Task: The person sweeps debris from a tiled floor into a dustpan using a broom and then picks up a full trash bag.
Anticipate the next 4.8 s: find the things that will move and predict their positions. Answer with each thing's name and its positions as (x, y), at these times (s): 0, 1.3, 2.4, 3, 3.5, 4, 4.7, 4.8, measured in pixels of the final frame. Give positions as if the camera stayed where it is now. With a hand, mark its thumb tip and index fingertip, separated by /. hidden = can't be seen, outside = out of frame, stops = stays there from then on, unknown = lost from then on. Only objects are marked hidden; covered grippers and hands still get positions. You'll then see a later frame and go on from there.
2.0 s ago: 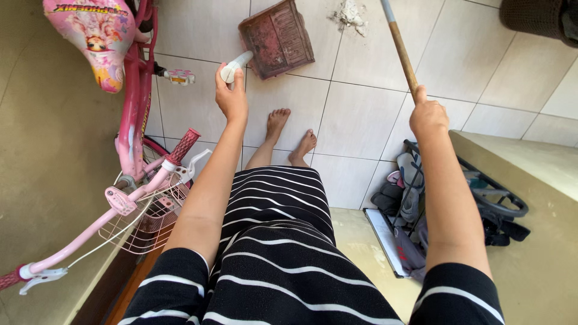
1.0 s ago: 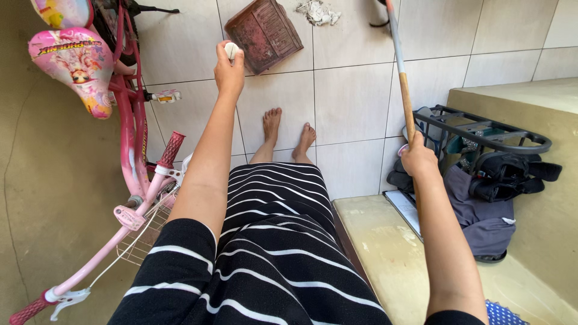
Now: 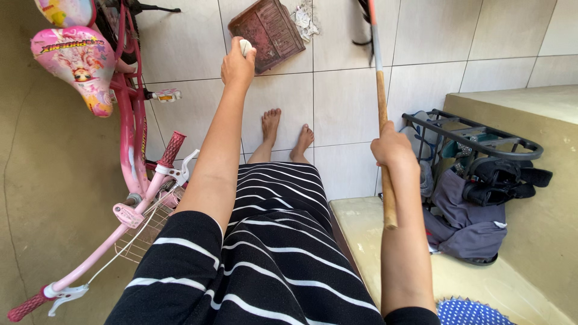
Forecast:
broom with wooden handle and black bristles: (379, 72) (345, 76) (320, 98) (334, 79) (356, 53) (311, 99) outside (348, 3)
reddish dustpan with long white handle: (266, 36) (263, 36) (251, 42) (249, 43) (249, 42) (246, 42) (242, 70) (244, 71)
crumpled white paper debris: (303, 22) (265, 51) (235, 47) (243, 53) (243, 52) (246, 56) (239, 80) (241, 80)
left hand: (253, 51)/(242, 41) (257, 47)/(245, 39) (257, 50)/(247, 44) (251, 56)/(239, 46) (250, 56)/(239, 48) (246, 54)/(234, 46) (233, 92)/(223, 88) (236, 94)/(227, 91)
right hand: (380, 142)/(387, 134) (361, 141)/(364, 125) (368, 163)/(362, 145) (352, 136)/(355, 127) (378, 131)/(379, 112) (352, 163)/(350, 145) (378, 69)/(386, 55) (376, 65)/(381, 51)

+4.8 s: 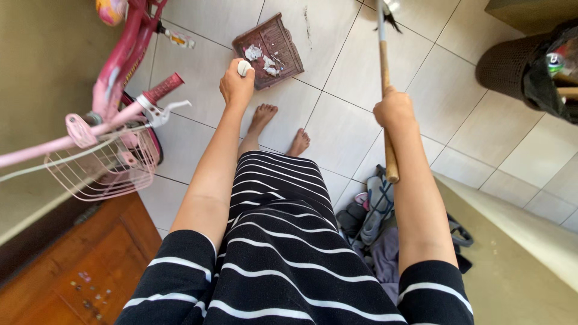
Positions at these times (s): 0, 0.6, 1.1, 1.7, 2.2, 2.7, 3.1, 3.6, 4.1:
broom with wooden handle and black bristles: (383, 43) (362, 114) (354, 119) (360, 107) (349, 126) (338, 133) (360, 121) (319, 149) (353, 109)
reddish dustpan with long white handle: (267, 52) (274, 67) (268, 77) (264, 78) (269, 79) (263, 89) (264, 92) (259, 95) (243, 105)
crumpled white paper debris: (262, 59) (268, 72) (262, 83) (256, 83) (263, 85) (269, 101) (269, 105) (262, 107) (249, 116)
left hand: (251, 69)/(243, 61) (263, 78)/(255, 72) (264, 92)/(255, 84) (269, 94)/(262, 88) (259, 94)/(251, 87) (264, 97)/(256, 91) (263, 99)/(255, 93) (258, 104)/(250, 97) (240, 112)/(233, 105)
right hand: (381, 105)/(390, 96) (389, 179)/(390, 160) (362, 173)/(367, 166) (370, 173)/(375, 161) (370, 196)/(377, 177) (359, 183)/(362, 175) (380, 188)/(382, 168) (362, 208)/(355, 186) (370, 169)/(372, 154)

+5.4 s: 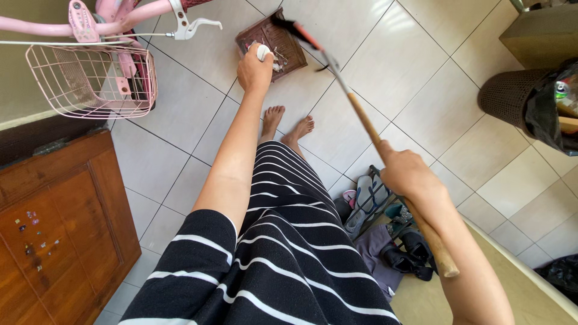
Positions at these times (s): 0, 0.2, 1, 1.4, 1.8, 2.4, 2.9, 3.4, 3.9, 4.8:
broom with wooden handle and black bristles: (350, 95) (378, 79) (353, 85) (336, 91) (351, 81) (247, 62) (237, 29) (255, 48) (266, 103) (291, 90)
reddish dustpan with long white handle: (272, 49) (271, 49) (261, 54) (261, 54) (257, 62) (235, 100) (215, 110) (209, 109) (205, 137) (198, 141)
crumpled white paper debris: (275, 61) (270, 62) (266, 67) (258, 65) (254, 69) (234, 108) (213, 118) (209, 116) (203, 143) (197, 147)
left hand: (270, 54)/(261, 45) (263, 58)/(252, 51) (263, 62)/(254, 58) (258, 69)/(247, 63) (237, 84)/(225, 80) (201, 135)/(192, 132) (176, 158)/(170, 156) (174, 164)/(168, 162) (169, 165)/(161, 161) (164, 171)/(156, 169)
right hand: (391, 170)/(385, 142) (404, 155)/(406, 134) (394, 162)/(386, 133) (366, 149)/(364, 133) (388, 161)/(389, 137) (293, 111)/(291, 106) (271, 73)/(273, 73) (290, 93)/(288, 87) (299, 147)/(299, 145) (313, 123)/(310, 124)

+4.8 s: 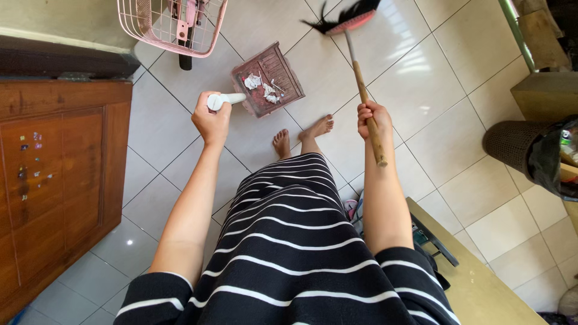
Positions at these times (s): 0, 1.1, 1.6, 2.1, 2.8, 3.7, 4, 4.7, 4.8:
broom with wooden handle and black bristles: (355, 63) (339, 74) (335, 74) (392, 85) (405, 86) (424, 10) (401, 58) (405, 71) (393, 67)
reddish dustpan with long white handle: (266, 81) (257, 94) (262, 76) (299, 73) (343, 50) outside outside outside (334, 2)
crumpled white paper debris: (263, 87) (253, 102) (258, 83) (293, 80) (336, 56) outside outside (326, 3) (326, 7)
left hand: (224, 102)/(218, 97) (203, 116)/(197, 110) (208, 99)/(202, 93) (237, 81)/(232, 74) (292, 44)/(287, 34) (317, 7)/outside (318, 4)/outside (316, 14)/(313, 4) (316, 13)/(313, 3)
right hand: (367, 99)/(363, 101) (372, 107)/(369, 109) (375, 115)/(370, 114) (413, 123)/(410, 125) (410, 140)/(406, 135) (394, 79)/(405, 68) (390, 130)/(399, 114) (376, 111)/(381, 112) (368, 109)/(372, 110)

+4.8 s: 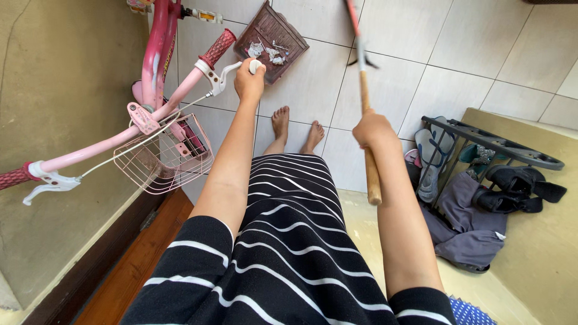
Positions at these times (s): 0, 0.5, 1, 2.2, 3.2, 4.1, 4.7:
broom with wooden handle and black bristles: (363, 73) (373, 47) (344, 86) (371, 39) (325, 97) (320, 117) (331, 88)
reddish dustpan with long white handle: (270, 43) (268, 43) (272, 44) (262, 61) (261, 62) (256, 85) (256, 84)
crumpled white paper debris: (266, 53) (265, 54) (268, 54) (264, 71) (260, 71) (259, 94) (253, 92)
left hand: (263, 66)/(255, 59) (257, 69)/(251, 59) (261, 67)/(255, 59) (253, 77)/(248, 70) (257, 81)/(250, 73) (254, 99)/(246, 92) (256, 104)/(246, 98)
right hand: (366, 129)/(370, 121) (378, 110)/(382, 102) (374, 152)/(375, 129) (380, 107)/(388, 98) (371, 152)/(368, 139) (380, 166)/(375, 155) (369, 137)/(367, 125)

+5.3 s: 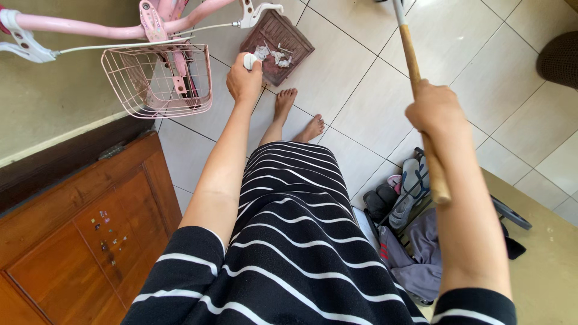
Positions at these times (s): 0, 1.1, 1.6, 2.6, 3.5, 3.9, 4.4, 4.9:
broom with wooden handle and black bristles: (404, 27) (404, 91) (446, 143) (567, 233) outside outside outside outside
reddish dustpan with long white handle: (276, 48) (306, 56) (396, 67) outside outside outside outside outside
crumpled white paper debris: (273, 56) (301, 66) (383, 73) outside outside outside outside outside
left hand: (259, 61)/(251, 56) (288, 66)/(280, 57) (372, 37)/(365, 24) outside outside outside outside outside
right hand: (416, 111)/(420, 100) (419, 148)/(419, 136) (470, 167)/(457, 160) (577, 255)/(557, 232) outside outside outside outside

